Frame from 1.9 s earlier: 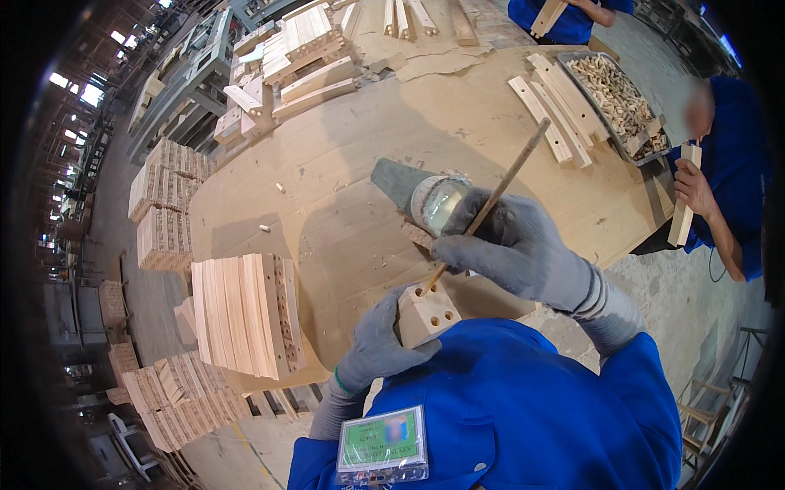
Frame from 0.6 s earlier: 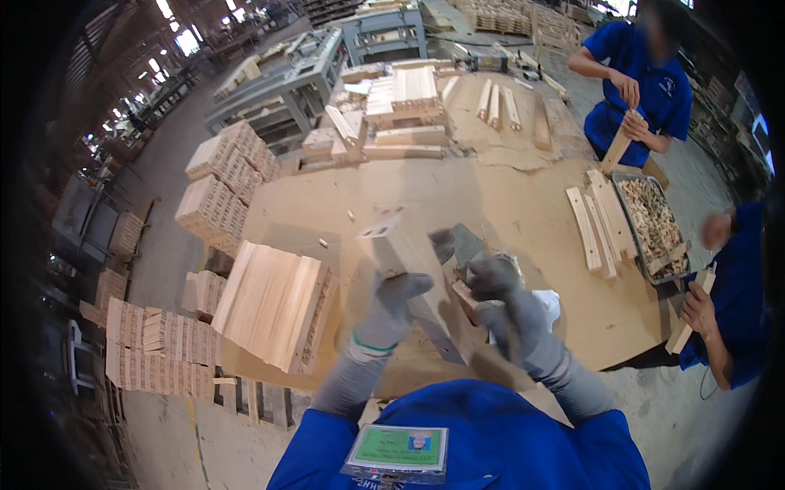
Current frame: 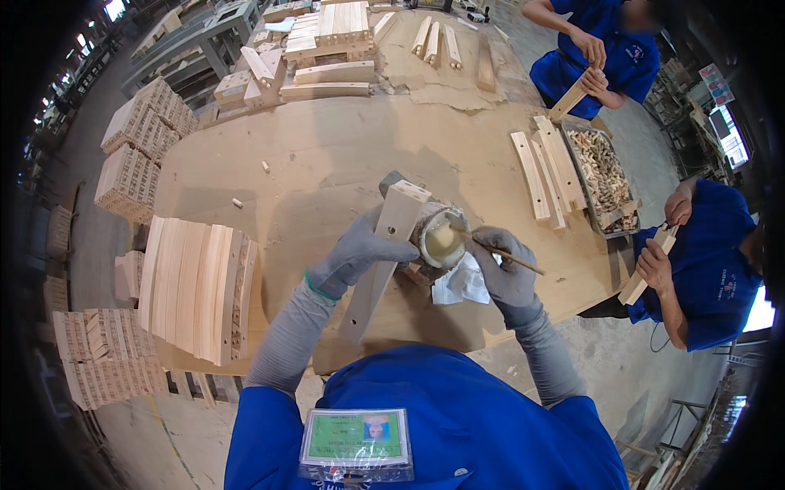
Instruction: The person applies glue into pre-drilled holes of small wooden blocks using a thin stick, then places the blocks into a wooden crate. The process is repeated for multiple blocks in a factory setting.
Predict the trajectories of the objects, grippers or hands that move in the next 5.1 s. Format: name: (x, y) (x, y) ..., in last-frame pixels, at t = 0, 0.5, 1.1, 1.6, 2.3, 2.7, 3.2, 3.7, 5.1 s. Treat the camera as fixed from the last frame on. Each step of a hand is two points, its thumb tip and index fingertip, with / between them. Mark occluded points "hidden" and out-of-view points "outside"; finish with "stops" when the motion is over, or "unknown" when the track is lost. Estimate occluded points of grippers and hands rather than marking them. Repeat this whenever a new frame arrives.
thin wooden glue stick: (500, 252) (483, 296) (491, 309) (508, 264) (499, 247) (509, 242) (498, 242) (513, 255) (490, 306)
pair of drilled wooden blocks: (385, 255) (396, 255) (398, 242) (377, 260) (384, 322) (385, 323) (393, 327) (394, 322) (364, 305)
left hand: (415, 253)/(417, 212) (427, 262)/(421, 215) (420, 268)/(412, 218) (396, 291)/(383, 227) (391, 359)/(385, 301) (392, 361)/(383, 298) (398, 367)/(395, 300) (399, 362)/(391, 297) (376, 342)/(365, 287)
right hand: (474, 246)/(481, 239) (466, 296)/(474, 288) (467, 298)/(475, 294) (516, 259)/(519, 255) (448, 276)/(455, 267) (461, 265)/(468, 258) (448, 268)/(454, 264) (476, 269)/(479, 263) (456, 296)/(469, 285)

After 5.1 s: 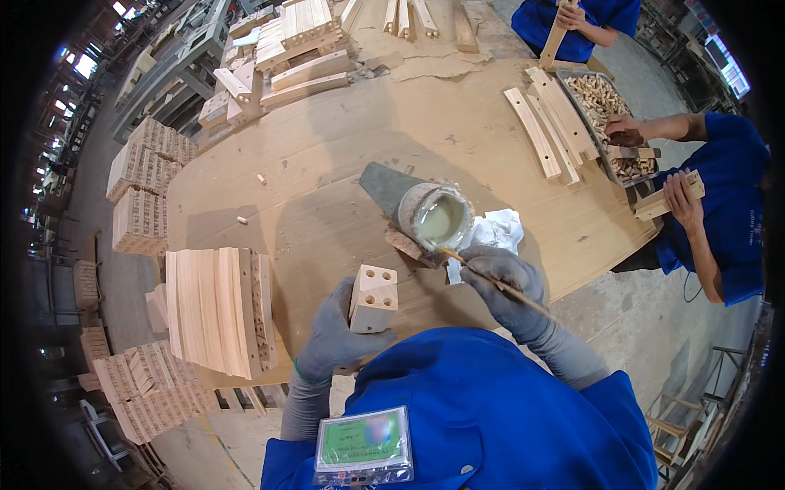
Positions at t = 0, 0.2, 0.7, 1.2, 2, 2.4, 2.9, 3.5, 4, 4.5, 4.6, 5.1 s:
thin wooden glue stick: (500, 284) (480, 267) (480, 238) (482, 229) (511, 247) (529, 308) (530, 225) (544, 196) (556, 169) (279, 254) (266, 236) (253, 264)
pair of drilled wooden blocks: (373, 300) (375, 302) (389, 307) (384, 310) (291, 290) (329, 270) (519, 181) (546, 110) (552, 113) stops
bunch of three drilled wooden blocks: (231, 312) (231, 312) (231, 312) (231, 312) (231, 312) (231, 312) (231, 312) (231, 312) (231, 312) (231, 312) (231, 312) (241, 339)
left hand: (390, 335)/(372, 281) (394, 336)/(375, 282) (404, 344)/(390, 285) (404, 346)/(387, 287) (216, 258)/(238, 252) (247, 225)/(275, 212) (415, 176)/(377, 120) (277, 292)/(259, 263) (330, 329)/(286, 315) (290, 362)/(239, 382) (289, 355)/(239, 375) (288, 373)/(234, 382)
right hand: (463, 279)/(475, 266) (476, 281)/(486, 265) (434, 279)/(439, 267) (436, 276)/(442, 270) (485, 243)/(493, 237) (484, 278)/(472, 227) (509, 225)/(523, 167) (545, 123)/(547, 107) (528, 152)/(524, 115) (261, 262)/(246, 229) (249, 240)/(237, 213) (240, 267)/(228, 243)

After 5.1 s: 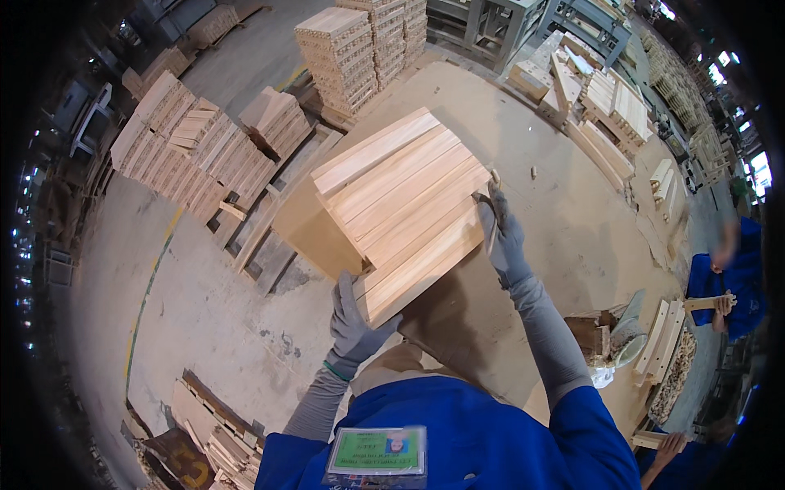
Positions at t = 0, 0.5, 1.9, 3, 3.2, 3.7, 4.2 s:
thin wooden glue stick: (494, 223) (404, 291) (618, 382) (615, 401) (612, 410) (641, 394) (678, 387)
bunch of three drilled wooden blocks: (421, 260) (419, 284) (554, 362) (558, 354) (572, 362) (597, 377) (597, 389)
left hand: (397, 317)/(345, 273) (394, 336)/(361, 298) (538, 389)/(561, 318) (533, 397)/(556, 309) (542, 403)/(575, 314) (559, 410)/(601, 332) (557, 418)/(602, 345)
right hand: (482, 211)/(493, 183) (414, 306)/(380, 272) (578, 416)/(603, 387) (607, 392)/(615, 390) (607, 391)/(613, 390) (641, 396)/(644, 394) (660, 383)/(660, 381)

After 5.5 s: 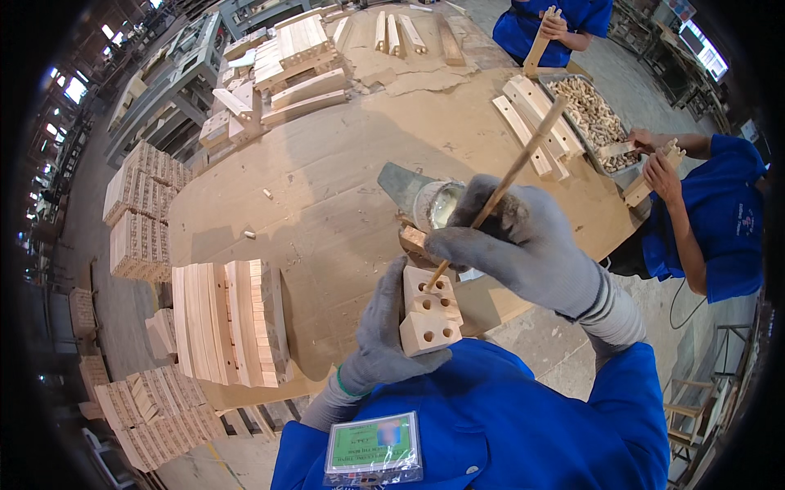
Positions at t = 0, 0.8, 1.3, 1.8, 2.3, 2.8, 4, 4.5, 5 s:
thin wooden glue stick: (495, 196) (479, 196) (517, 204) (498, 262) (533, 198) (487, 200) (524, 215) (516, 262) (533, 185)
bunch of three drilled wooden blocks: (429, 310) (422, 303) (347, 320) (365, 309) (396, 290) (412, 295) (388, 287) (387, 287) (419, 279)
left hand: (444, 349)/(394, 260) (444, 346)/(394, 257) (387, 351)/(340, 292) (397, 326)/(327, 276) (427, 321)/(356, 249) (436, 325)/(370, 251) (422, 317)/(349, 249) (422, 315)/(348, 249) (441, 309)/(379, 241)
right hand: (441, 244)/(452, 229) (437, 266)/(443, 239) (512, 207)/(510, 199) (482, 263)/(489, 251) (508, 204)/(509, 199) (438, 255)/(449, 240) (497, 217)/(500, 207) (501, 255)/(507, 248) (515, 182)/(513, 185)

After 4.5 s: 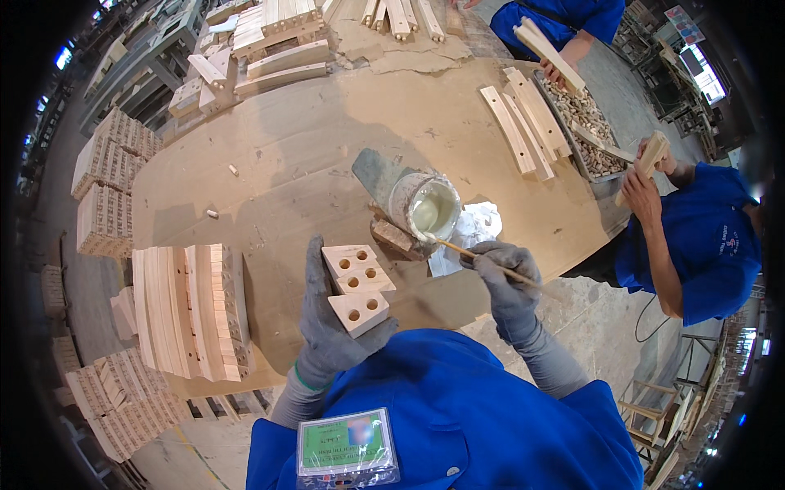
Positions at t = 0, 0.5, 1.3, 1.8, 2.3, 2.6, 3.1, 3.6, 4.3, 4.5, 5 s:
thin wooden glue stick: (497, 267) (534, 195) (476, 196) (456, 197) (454, 192) (454, 157) (421, 210) (395, 252) (536, 218) (511, 213) (496, 296)
bunch of three drilled wooden blocks: (357, 288) (392, 280) (397, 271) (395, 269) (387, 271) (321, 272) (351, 212) (320, 166) (279, 301) (297, 306) (316, 302)
left hand: (393, 319)/(316, 243) (413, 312)/(350, 235) (413, 306)/(350, 226) (415, 307)/(349, 225) (408, 303)/(342, 227) (364, 297)/(263, 228) (433, 301)/(489, 288) (324, 203)/(325, 130) (331, 328)/(311, 302) (335, 339)/(313, 305) (347, 340)/(301, 274)
right hand: (482, 258)/(488, 251) (516, 189)/(511, 191) (421, 250)/(437, 238) (413, 253)/(417, 234) (402, 260)/(407, 236) (460, 164)/(437, 146) (366, 160)/(337, 151) (336, 276)/(358, 121) (502, 222)/(498, 207) (479, 213)/(482, 205) (466, 283)/(475, 276)

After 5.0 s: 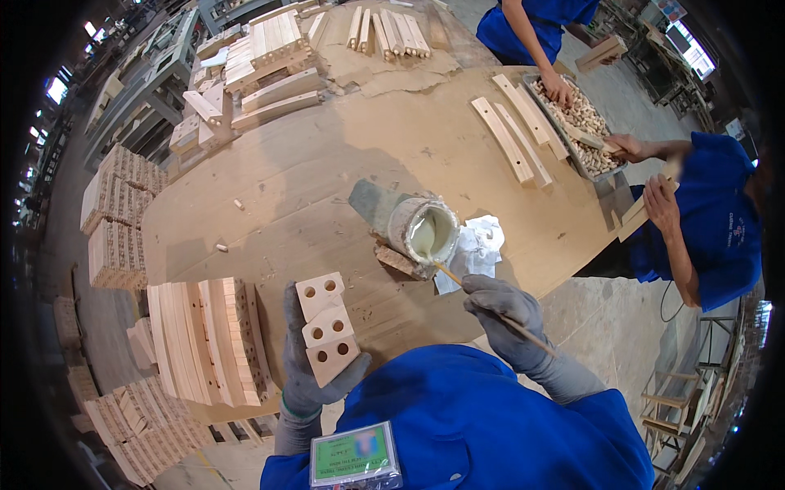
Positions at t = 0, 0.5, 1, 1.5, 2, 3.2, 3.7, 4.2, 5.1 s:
thin wooden glue stick: (497, 311) (489, 291) (497, 249) (477, 222) (484, 215) (451, 233) (457, 222) (507, 239) (519, 209)
bunch of three drilled wooden blocks: (326, 328) (349, 325) (389, 319) (401, 325) (397, 326) (401, 317) (402, 312) (355, 314) (383, 307)
left hand: (359, 362)/(310, 303) (375, 361)/(324, 292) (398, 359)/(359, 279) (406, 365)/(368, 282) (404, 366)/(364, 284) (407, 356)/(367, 277) (409, 346)/(372, 272) (380, 354)/(326, 276) (394, 346)/(353, 269)
right hand: (468, 300)/(475, 294) (460, 291)/(470, 280) (497, 247)/(503, 235) (431, 263)/(435, 251) (445, 234)/(449, 229) (418, 270)/(418, 253) (419, 283)/(421, 257) (484, 246)/(486, 236) (501, 211)/(498, 211)

